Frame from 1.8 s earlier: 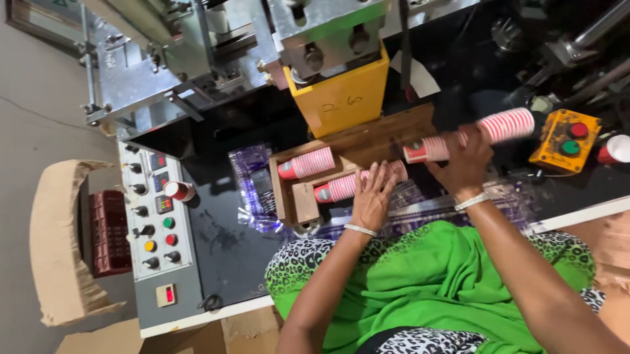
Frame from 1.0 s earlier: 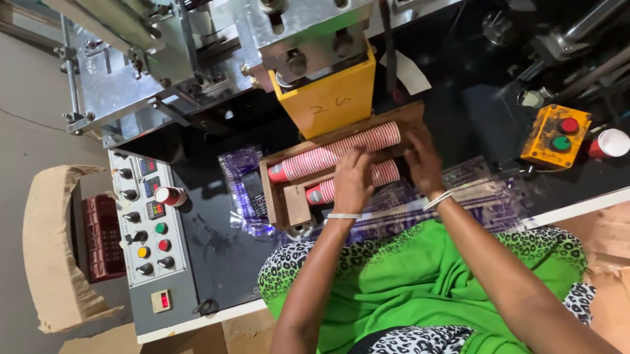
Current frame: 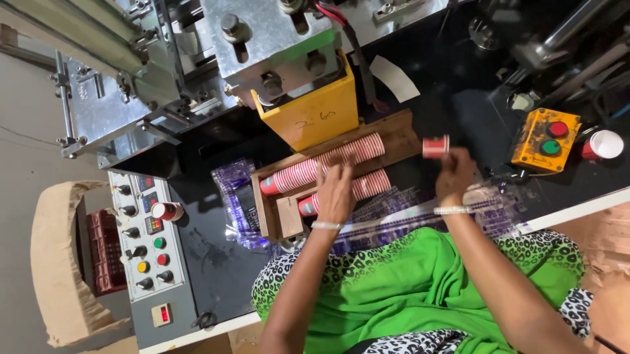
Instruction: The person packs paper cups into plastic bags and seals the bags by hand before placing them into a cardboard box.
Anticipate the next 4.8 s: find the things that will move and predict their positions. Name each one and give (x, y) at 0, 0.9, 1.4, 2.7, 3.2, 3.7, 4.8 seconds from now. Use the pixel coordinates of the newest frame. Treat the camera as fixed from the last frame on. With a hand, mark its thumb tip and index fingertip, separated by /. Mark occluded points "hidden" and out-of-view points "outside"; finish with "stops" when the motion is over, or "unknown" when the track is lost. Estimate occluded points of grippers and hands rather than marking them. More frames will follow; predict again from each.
stack of red paper cups: (323, 165) (327, 170) (327, 170) (327, 170) (327, 170) (327, 170) (431, 308)
clear plastic bag with purple print: (413, 218) (429, 223) (442, 264) (407, 297) (399, 297) (399, 268) (364, 315)
left hand: (346, 179)/(351, 155) (376, 258)/(388, 221) (426, 239)/(415, 224) (413, 263)/(402, 253) (399, 264)/(398, 265) (375, 229)/(371, 231) (383, 241)/(375, 237)
right hand: (441, 155)/(443, 156) (471, 209)/(498, 190) (441, 261)/(447, 257) (417, 268)/(428, 270) (412, 267)/(411, 260) (430, 216)/(430, 211) (416, 259)/(396, 236)

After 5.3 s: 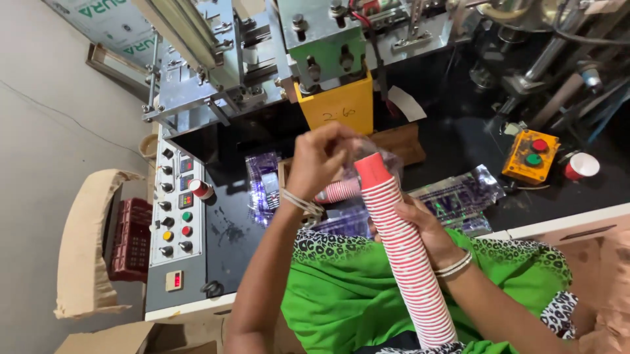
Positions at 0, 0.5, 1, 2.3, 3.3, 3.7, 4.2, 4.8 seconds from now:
stack of red paper cups: (406, 251) (418, 255) (403, 258) (425, 228) (428, 207) (397, 218) (374, 230) (354, 254)
clear plastic bag with purple print: (372, 159) (411, 168) (402, 252) (434, 221) (431, 197) (401, 211) (379, 227) (355, 248)
left hand: (351, 146)/(354, 140) (410, 204)/(412, 196) (401, 274)/(395, 277) (379, 194)/(390, 175) (400, 144)/(412, 170) (417, 210)/(418, 207) (378, 227)/(376, 220) (348, 219)/(330, 203)
right hand: (401, 205)/(379, 199) (440, 190)/(424, 186) (453, 298)/(454, 285) (496, 198)/(481, 196) (468, 154)/(465, 150) (411, 184)/(395, 172) (400, 223)/(398, 209) (353, 260)/(362, 213)

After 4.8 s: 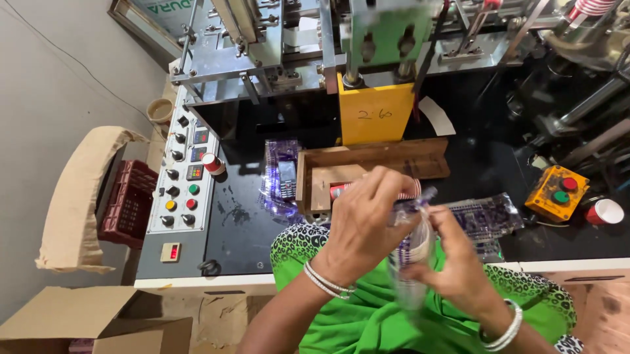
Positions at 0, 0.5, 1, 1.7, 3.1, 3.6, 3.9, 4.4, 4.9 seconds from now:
stack of red paper cups: (413, 254) (396, 278) (333, 238) hidden hidden hidden hidden hidden hidden
stack of red paper cups: (374, 190) (374, 190) (372, 186) (370, 182) (350, 164) stops
stack of red paper cups: hidden hidden hidden hidden outside (519, 98) (474, 157) (390, 185) (368, 190)
clear plastic bag with purple print: (413, 248) (399, 273) (331, 232) hidden hidden hidden hidden hidden hidden
left hand: (417, 216)/(407, 195) (399, 247)/(396, 231) (348, 284)/(341, 244) (334, 193)/(332, 181) (345, 174)/(342, 154) (348, 173)/(348, 155) (350, 166)/(350, 153) (362, 178)/(367, 168) (391, 182)/(398, 166)
right hand: (403, 260)/(418, 214) (429, 245)/(430, 241) (348, 158)/(349, 163) (404, 180)/(404, 179) outside (557, 10)/outside (415, 178)/(426, 161) (400, 203)/(420, 186) (428, 197)/(446, 175)

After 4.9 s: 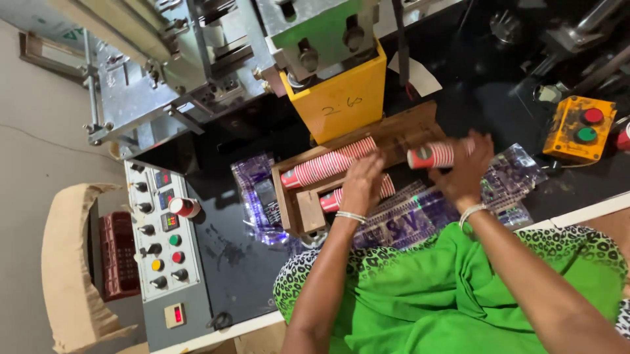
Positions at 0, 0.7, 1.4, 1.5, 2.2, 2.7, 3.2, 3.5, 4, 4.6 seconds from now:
stack of red paper cups: (329, 163) (345, 147) (342, 155) stops
clear plastic bag with purple print: (443, 202) (443, 202) (443, 202) (443, 202) (427, 198) (445, 222) (433, 255) (422, 261) (408, 265) (399, 256)
left hand: (379, 175)/(382, 154) (382, 145)/(396, 120) (377, 156)/(378, 135) (367, 173)/(364, 155) (376, 243)/(381, 211) (437, 229)/(425, 215) (427, 247)/(421, 238) (419, 266)/(409, 257) (402, 266)/(400, 259) (390, 258)/(390, 253)
right hand: (428, 172)/(441, 143) (419, 139)/(423, 119) (457, 149)/(456, 148) (442, 167)/(442, 168) (480, 191)/(490, 176) (458, 244)/(468, 230) (443, 258)/(449, 258) (423, 266)/(437, 267) (414, 268)/(407, 257) (406, 252)/(400, 240)

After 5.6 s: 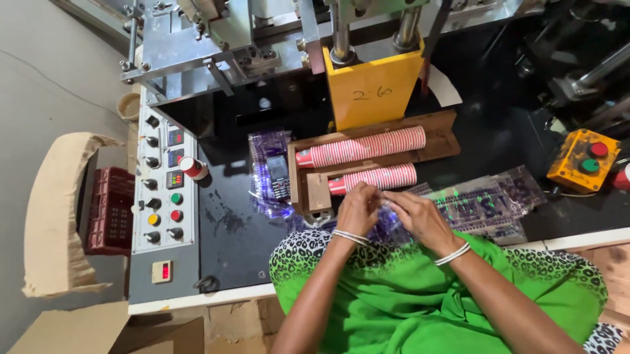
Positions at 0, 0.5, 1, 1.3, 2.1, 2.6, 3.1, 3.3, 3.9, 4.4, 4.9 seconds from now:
stack of red paper cups: (360, 148) (360, 148) (360, 148) (364, 155) (453, 308) (480, 349) (462, 306) (425, 318) (455, 316) (460, 296) (507, 344)
clear plastic bag with purple print: (386, 216) (387, 217) (349, 190) (349, 190) (367, 197) (455, 254) (455, 271) (412, 285) (452, 303) (457, 291) (508, 341)
left hand: (377, 203)/(377, 198) (381, 207)/(382, 202) (327, 167)/(323, 173) (332, 169)/(325, 174) (363, 185)/(355, 187) (462, 236)/(468, 229) outside outside outside outside outside/(546, 343)
right hand: (390, 208)/(386, 193) (393, 207)/(394, 201) (415, 164)/(416, 165) (412, 167)/(419, 135) (460, 254)/(435, 232) (492, 300)/(446, 272) (481, 317)/(474, 302) outside/(469, 330) outside outside outside/(545, 327)

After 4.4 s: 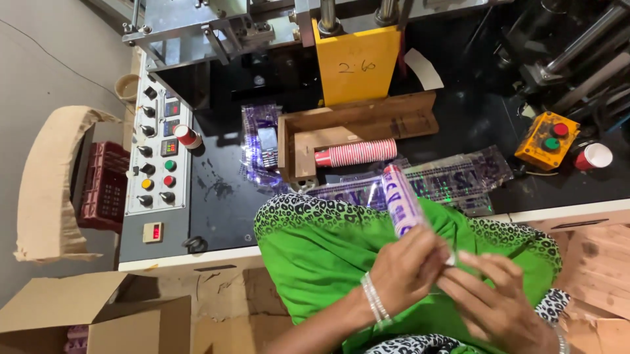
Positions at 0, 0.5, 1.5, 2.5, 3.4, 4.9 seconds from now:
stack of red paper cups: (411, 218) (435, 230) (565, 309) (429, 235) (348, 235) (349, 233)
clear plastic bag with purple print: (409, 214) (435, 227) (559, 297) (434, 228) (345, 229) (346, 228)
left hand: (439, 260)/(438, 254) (448, 212)/(449, 200) (477, 293)/(483, 298) (467, 204)/(473, 187) (307, 161)/(316, 165) (311, 162)/(322, 165)
right hand: (454, 298)/(446, 282) (478, 252)/(469, 227) (561, 234)/(554, 215) (491, 170)/(483, 169) (404, 308)/(402, 280) (392, 274)/(386, 263)

